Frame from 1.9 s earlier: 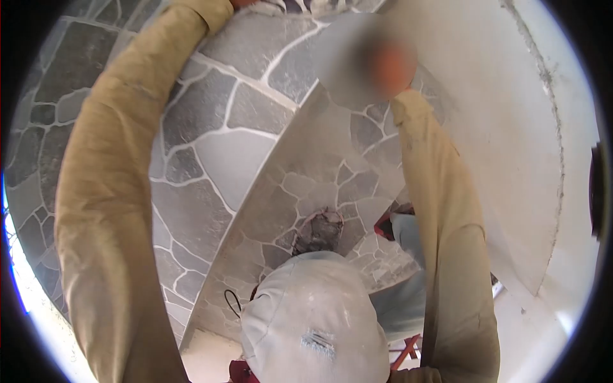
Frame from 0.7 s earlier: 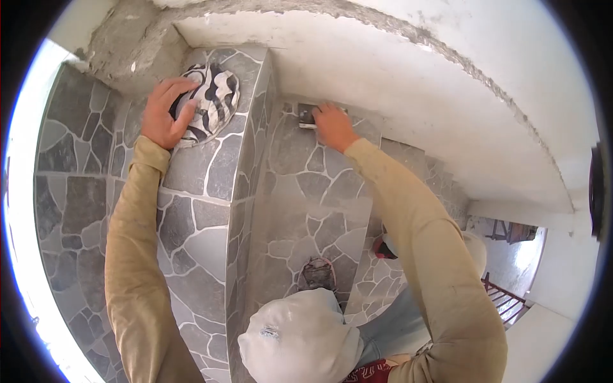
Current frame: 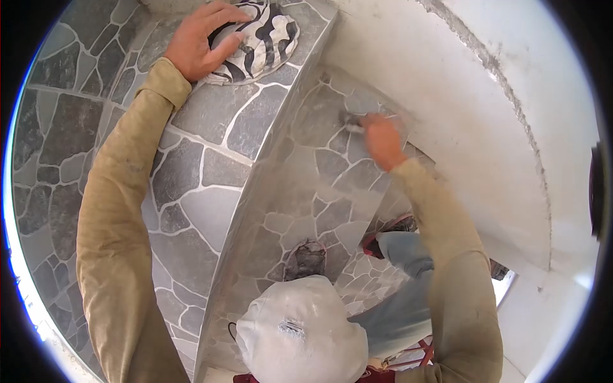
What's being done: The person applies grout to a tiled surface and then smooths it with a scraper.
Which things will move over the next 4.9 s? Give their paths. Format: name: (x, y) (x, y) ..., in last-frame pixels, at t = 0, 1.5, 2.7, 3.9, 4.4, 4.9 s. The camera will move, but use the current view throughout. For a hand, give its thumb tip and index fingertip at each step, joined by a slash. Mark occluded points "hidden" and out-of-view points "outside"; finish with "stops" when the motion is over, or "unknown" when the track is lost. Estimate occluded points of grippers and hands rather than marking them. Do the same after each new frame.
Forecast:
flat metal scraper with white grip: (352, 122) (406, 119) (388, 143) (390, 113) (395, 117) (353, 140)
right hand: (371, 121)/(369, 116) (413, 134)/(409, 120) (396, 151)/(390, 135) (390, 131)/(389, 123) (390, 137)/(390, 130) (373, 130)/(372, 123)

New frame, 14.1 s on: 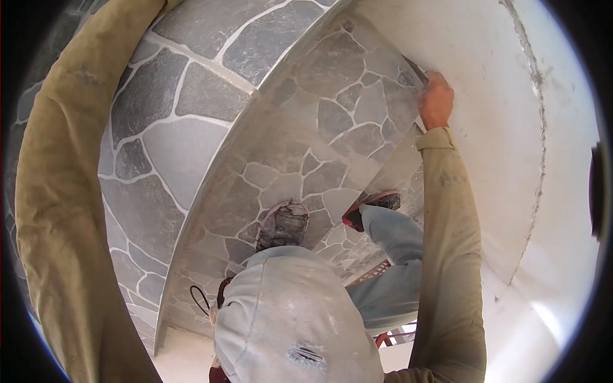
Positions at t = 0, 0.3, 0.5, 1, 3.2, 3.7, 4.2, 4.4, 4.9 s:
flat metal scraper with white grip: hidden (363, 67) (346, 41) (337, 65) hidden hidden (332, 85) (353, 76) (362, 138)

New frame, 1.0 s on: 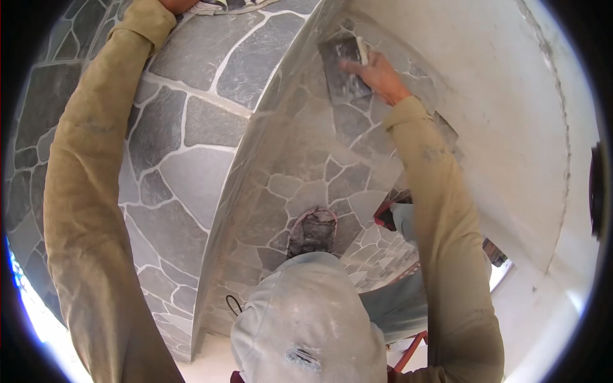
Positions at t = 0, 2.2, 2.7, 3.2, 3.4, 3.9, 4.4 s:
flat metal scraper with white grip: (344, 67) hidden hidden (341, 88) (361, 76) (378, 139) (420, 178)

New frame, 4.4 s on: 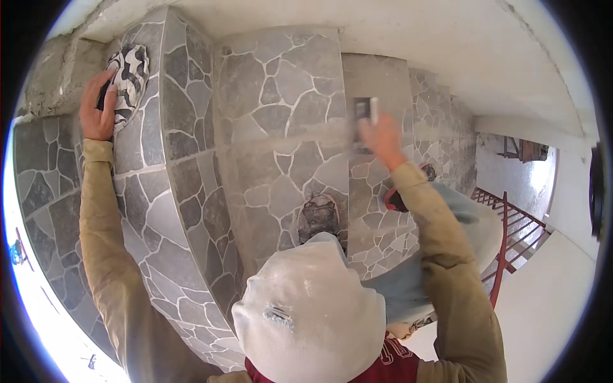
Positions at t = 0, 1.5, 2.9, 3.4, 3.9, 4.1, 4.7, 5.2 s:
flat metal scraper with white grip: (364, 121) (324, 80) (314, 93) (360, 140) (400, 135) (411, 133) (434, 136) (435, 143)
zebra-striped cloth: (128, 84) (128, 84) (128, 84) (128, 96) (167, 22) (188, 77) (166, 41) (197, 67)
left hand: (111, 86)/(112, 71) (109, 89)/(109, 74) (112, 87)/(110, 70) (124, 95)/(112, 86) (191, 43)/(199, 29) (197, 78)/(201, 63) (173, 46)/(186, 31) (195, 67)/(203, 50)
right hand: (358, 118)/(362, 119) (329, 95)/(325, 88) (335, 85)/(328, 76) (387, 150)/(371, 133) (415, 149)/(399, 133) (423, 147)/(412, 131) (443, 146)/(435, 133) (445, 156)/(437, 142)

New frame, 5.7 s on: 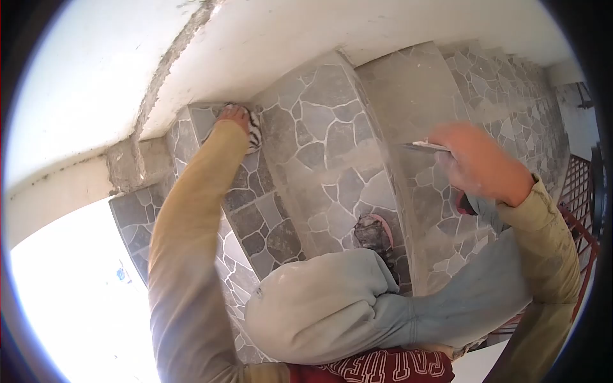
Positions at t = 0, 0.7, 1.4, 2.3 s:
flat metal scraper with white grip: (425, 146) (434, 140) (438, 137) (439, 141)
zebra-striped cloth: (243, 129) (253, 159) (222, 126) (252, 143)
left hand: (239, 125)/(239, 114) (247, 161)/(253, 141) (222, 125)/(224, 112) (248, 151)/(250, 137)
right hand: (449, 159)/(433, 142) (460, 151)/(448, 136) (462, 150)/(450, 132) (464, 153)/(452, 132)

